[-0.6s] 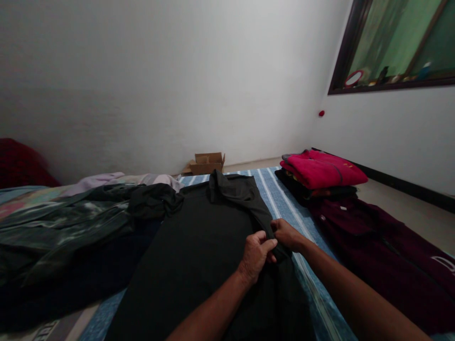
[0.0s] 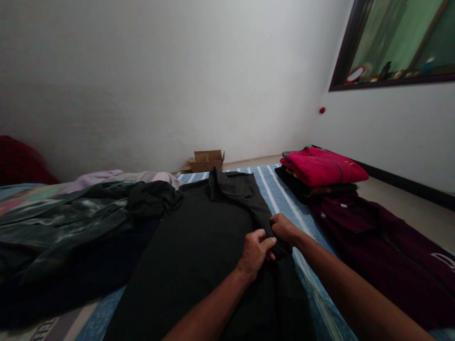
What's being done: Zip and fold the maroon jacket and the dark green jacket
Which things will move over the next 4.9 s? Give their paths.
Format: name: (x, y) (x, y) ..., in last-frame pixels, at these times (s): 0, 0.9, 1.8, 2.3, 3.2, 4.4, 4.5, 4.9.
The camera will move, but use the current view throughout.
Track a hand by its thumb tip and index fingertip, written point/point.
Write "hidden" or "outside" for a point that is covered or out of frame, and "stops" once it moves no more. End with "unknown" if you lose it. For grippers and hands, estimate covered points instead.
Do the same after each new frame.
left hand: (276, 239)/(274, 243) (281, 235)/(276, 239) (281, 239)/(275, 243) (278, 239)/(275, 242) (282, 248)/(284, 246) (257, 199)/(256, 201) (256, 193)/(255, 195) (243, 196)/(243, 197)
right hand: (262, 228)/(266, 232) (310, 273)/(298, 276) outside outside (303, 279)/(310, 291) (317, 312)/(311, 291) (318, 319)/(308, 307) unknown

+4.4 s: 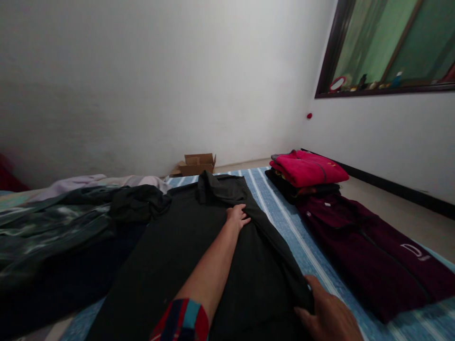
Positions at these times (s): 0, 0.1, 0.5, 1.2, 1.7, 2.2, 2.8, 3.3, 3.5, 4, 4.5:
dark green jacket: (204, 249) (204, 247) (204, 247) (204, 253) (204, 260) (204, 262) (204, 259) (203, 247) (204, 242) (206, 236) (207, 234)
left hand: (247, 202)/(247, 204) (246, 196)/(245, 198) (234, 199)/(233, 201) (253, 238)/(247, 239) (256, 264)/(251, 265) (257, 290)/(255, 284) (250, 285)/(248, 280) (236, 246)/(231, 246) (229, 215)/(225, 220) (227, 197)/(223, 195) (219, 202)/(216, 197)
right hand: (304, 310)/(298, 290) (305, 316)/(296, 306) unknown

